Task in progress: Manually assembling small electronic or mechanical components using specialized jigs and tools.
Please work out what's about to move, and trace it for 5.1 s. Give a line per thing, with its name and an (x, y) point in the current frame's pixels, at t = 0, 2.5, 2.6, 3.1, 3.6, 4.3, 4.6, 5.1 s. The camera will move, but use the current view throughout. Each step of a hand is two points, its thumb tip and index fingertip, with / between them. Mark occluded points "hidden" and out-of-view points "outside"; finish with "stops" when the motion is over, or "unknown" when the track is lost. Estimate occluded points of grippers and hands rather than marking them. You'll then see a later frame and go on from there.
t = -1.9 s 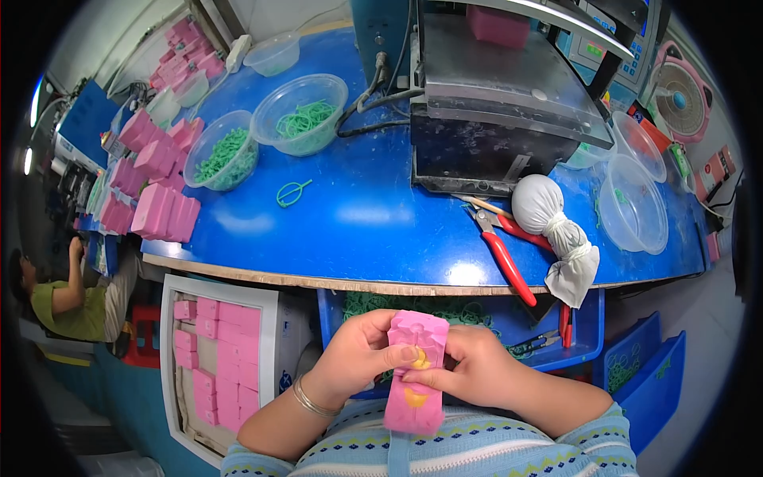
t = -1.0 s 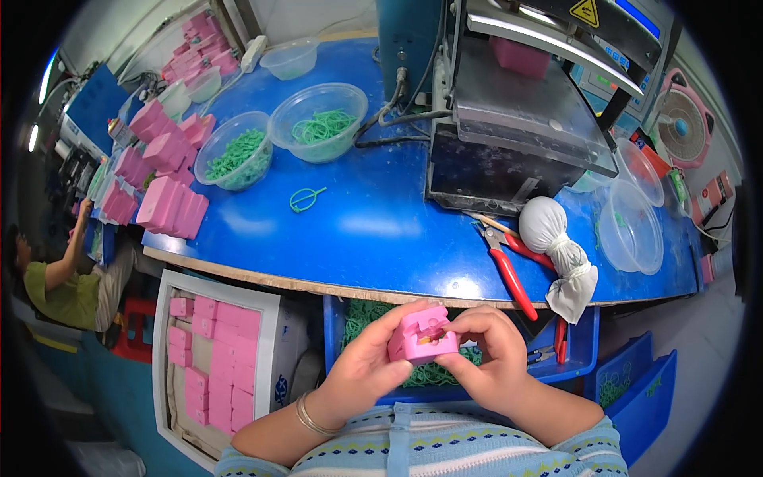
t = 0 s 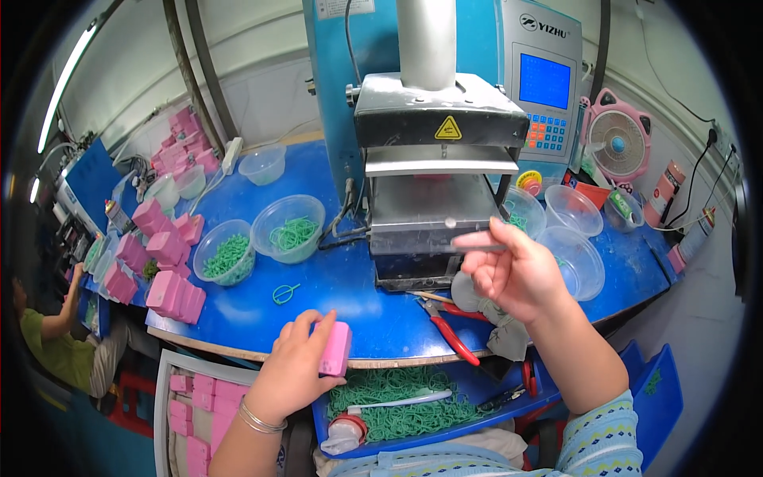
pink silicone mold: (335, 349) (425, 166) (425, 166) hidden hidden hidden hidden hidden
pink silicone mold: hidden (333, 315) (332, 316) (321, 318) (313, 322) (191, 423) (205, 419) (200, 414)
left hand: (341, 382)/(335, 319) (349, 333)/(312, 303) (349, 334)/(311, 303) (339, 335)/(304, 306) (332, 339)/(297, 310) (205, 430)/(176, 413) (203, 422)/(193, 421) (201, 434)/(180, 415)
right hand: (499, 222)/(458, 247) (510, 219)/(481, 227) (508, 217)/(481, 241) (484, 218)/(473, 262) (476, 212)/(464, 259) (531, 214)/(520, 230) unknown

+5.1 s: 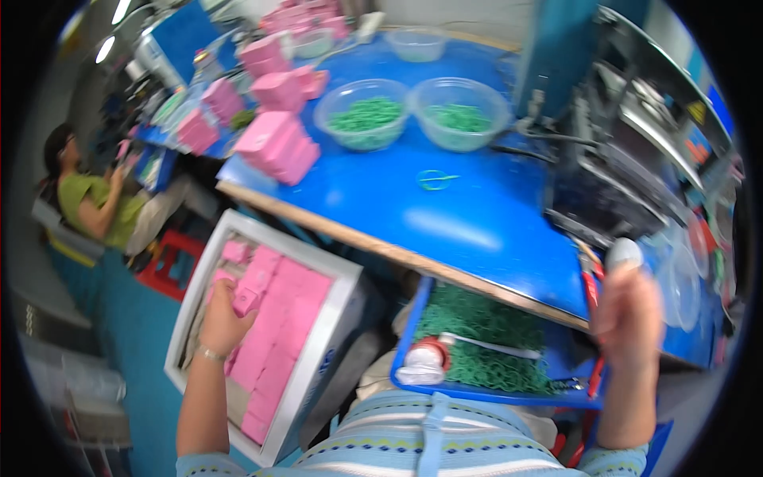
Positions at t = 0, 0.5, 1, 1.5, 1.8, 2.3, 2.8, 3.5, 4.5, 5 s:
pink silicone mold: (223, 284) (507, 374) (508, 349) (489, 325) (516, 372) (522, 414) (501, 347) (499, 359) (506, 354) (506, 358)
pink mold insert with yellow tip: hidden hidden (538, 348) (572, 289) (568, 293) stops
green wax ring casting: hidden hidden hidden hidden hidden hidden (502, 325) (505, 354) (504, 361) (504, 361)
left hand: (252, 313)/(235, 285) (506, 407)/(539, 353) (530, 357)/(510, 337) (478, 320)/(496, 298) (517, 409)/(539, 341) (521, 420)/(527, 384) (475, 272)/(520, 312) (476, 290)/(527, 328) (508, 330)/(516, 317) (505, 329)/(515, 320)
right hand: (635, 275)/(614, 296) (493, 382)/(506, 338) (539, 347)/(524, 378) (578, 301)/(540, 316) (511, 376)/(522, 363) (537, 399)/(535, 383) (509, 411)/(518, 386) (526, 349)/(520, 348) (510, 374)/(515, 353) (511, 372)/(515, 359)

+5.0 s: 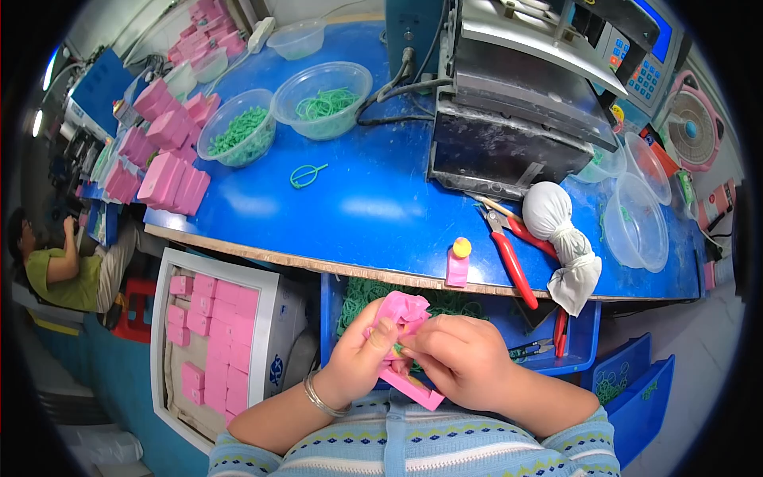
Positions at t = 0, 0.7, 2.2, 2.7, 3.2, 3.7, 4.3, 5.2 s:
pink silicone mold: (403, 346) (401, 341) (380, 216) (380, 216) (384, 215) (400, 287) (384, 337) (402, 341)
green wax ring casting: (399, 349) (413, 346) (432, 352) (455, 325) (680, 244) hidden hidden hidden
white cloth powder pouch: (560, 240) (560, 240) (560, 240) (560, 240) (560, 240) (560, 240) (600, 249) (538, 235)
left hand: (388, 316)/(412, 301) (392, 341)/(405, 300) (415, 354)/(425, 344) (422, 362)/(419, 366) (392, 235)/(355, 185) (415, 328)/(400, 264) (351, 280)/(402, 294) (400, 338)/(403, 303)
right hand: (415, 359)/(410, 346) (435, 363)/(425, 338) (438, 355)/(442, 333) (465, 327)/(467, 336) (664, 253)/(669, 256) (446, 372)/(449, 310) (592, 287)/(612, 260) (467, 294)/(443, 265)

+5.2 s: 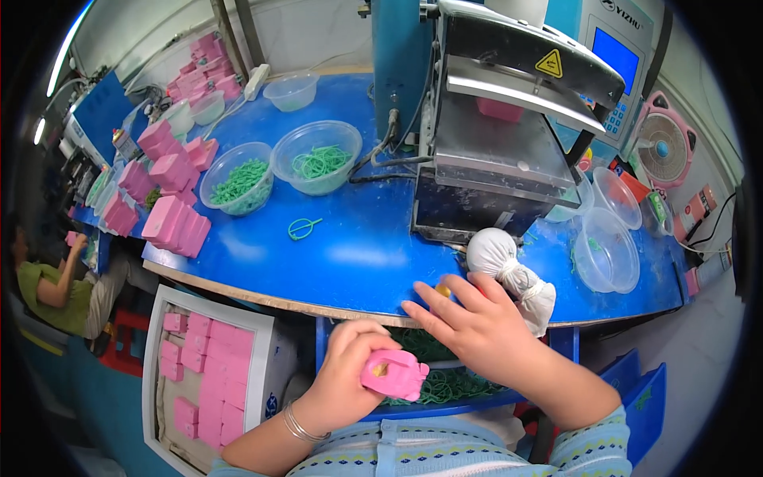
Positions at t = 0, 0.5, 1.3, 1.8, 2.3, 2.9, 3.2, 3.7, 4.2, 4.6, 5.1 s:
pink silicone mold: (393, 374) (398, 382) (422, 419) (418, 381) (415, 394) (408, 382) (414, 387) (412, 384) (412, 383) (408, 372) (409, 360)
pink mold insert with yellow tip: (442, 293) (395, 360) (423, 393) hidden hidden hidden hidden hidden hidden hidden hidden
left hand: (392, 373)/(394, 341) (384, 376)/(385, 339) (419, 416)/(413, 398) (405, 384)/(399, 364) (410, 386)/(401, 358) (403, 386)/(401, 354) (409, 389)/(405, 357) (404, 376)/(407, 349) (399, 376)/(402, 351) (399, 372)/(411, 337) (410, 383)/(406, 336)
right hand: (450, 331)/(427, 307) (418, 374)/(402, 347) (403, 368)/(423, 381) (414, 383)/(421, 356) (410, 393)/(406, 357) (413, 384)/(416, 355) (419, 376)/(421, 355) (404, 401)/(402, 385) (404, 395)/(403, 371) (418, 372)/(419, 343) (410, 382)/(432, 359)

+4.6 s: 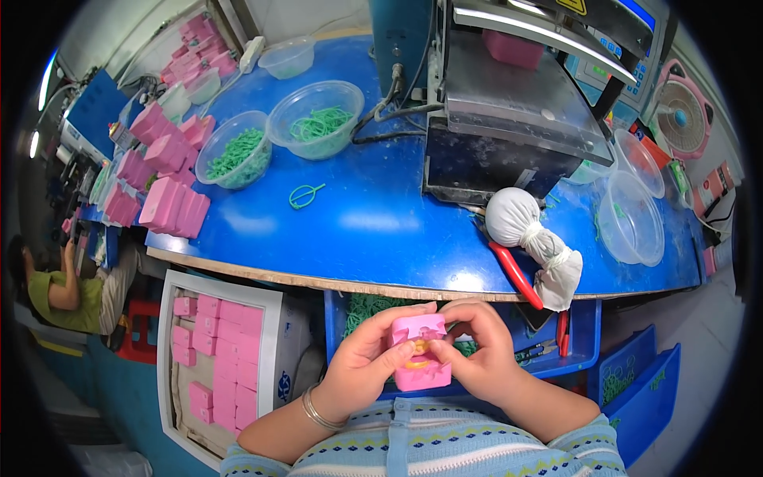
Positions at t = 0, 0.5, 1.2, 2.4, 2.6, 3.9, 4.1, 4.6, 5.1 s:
pink silicone mold: (514, 49) (514, 49) (514, 49) (514, 49) (514, 49) (334, 263) (204, 291) (187, 364) (202, 360)
pink silicone mold: (421, 351) (421, 338) (428, 358) (380, 242) (403, 294) (521, 63) hidden hidden hidden
clear plastic plate: (522, 105) (522, 105) (522, 105) (408, 369) (418, 348) (529, 114) (519, 130) (507, 122) (504, 121)
left hand: (412, 349)/(424, 310) (422, 363)/(418, 310) (419, 380)/(424, 328) (401, 297)/(373, 198) (406, 330)/(403, 280) (356, 289)/(317, 239) (237, 308)/(190, 264) (211, 372)/(185, 354) (216, 407)/(194, 386)
right hand: (432, 348)/(433, 316) (423, 361)/(447, 335) (431, 376)/(431, 332) (459, 408)/(408, 358) (448, 402)/(406, 365) (609, 168)/(571, 156) (605, 155)/(579, 177) (618, 155)/(601, 155) (612, 153)/(595, 152)

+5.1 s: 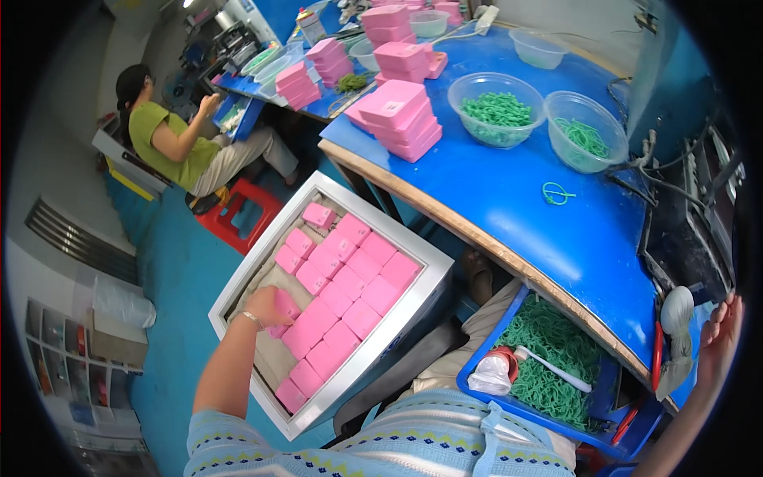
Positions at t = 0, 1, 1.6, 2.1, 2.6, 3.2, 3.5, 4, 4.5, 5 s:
pink silicone mold: (283, 311) (535, 383) (567, 347) (553, 387) (550, 428) (559, 387) (550, 390) (556, 389) (566, 369) (557, 389)
pink mold insert with yellow tip: hidden (580, 383) (647, 347) (640, 325) stops
green wax ring casting: hidden hidden hidden hidden hidden (576, 375) (575, 405) (567, 394) (567, 391) (568, 388)
clear plastic plate: (697, 233) (731, 250) stops
left hand: (290, 322)/(277, 292) (562, 410)/(593, 367) (574, 350)/(589, 315) (560, 420)/(603, 358) (573, 425)/(587, 387) (567, 319)/(591, 365) (559, 330)/(587, 361) (570, 342)/(579, 351) (582, 395)/(573, 370) (585, 356)/(583, 361)

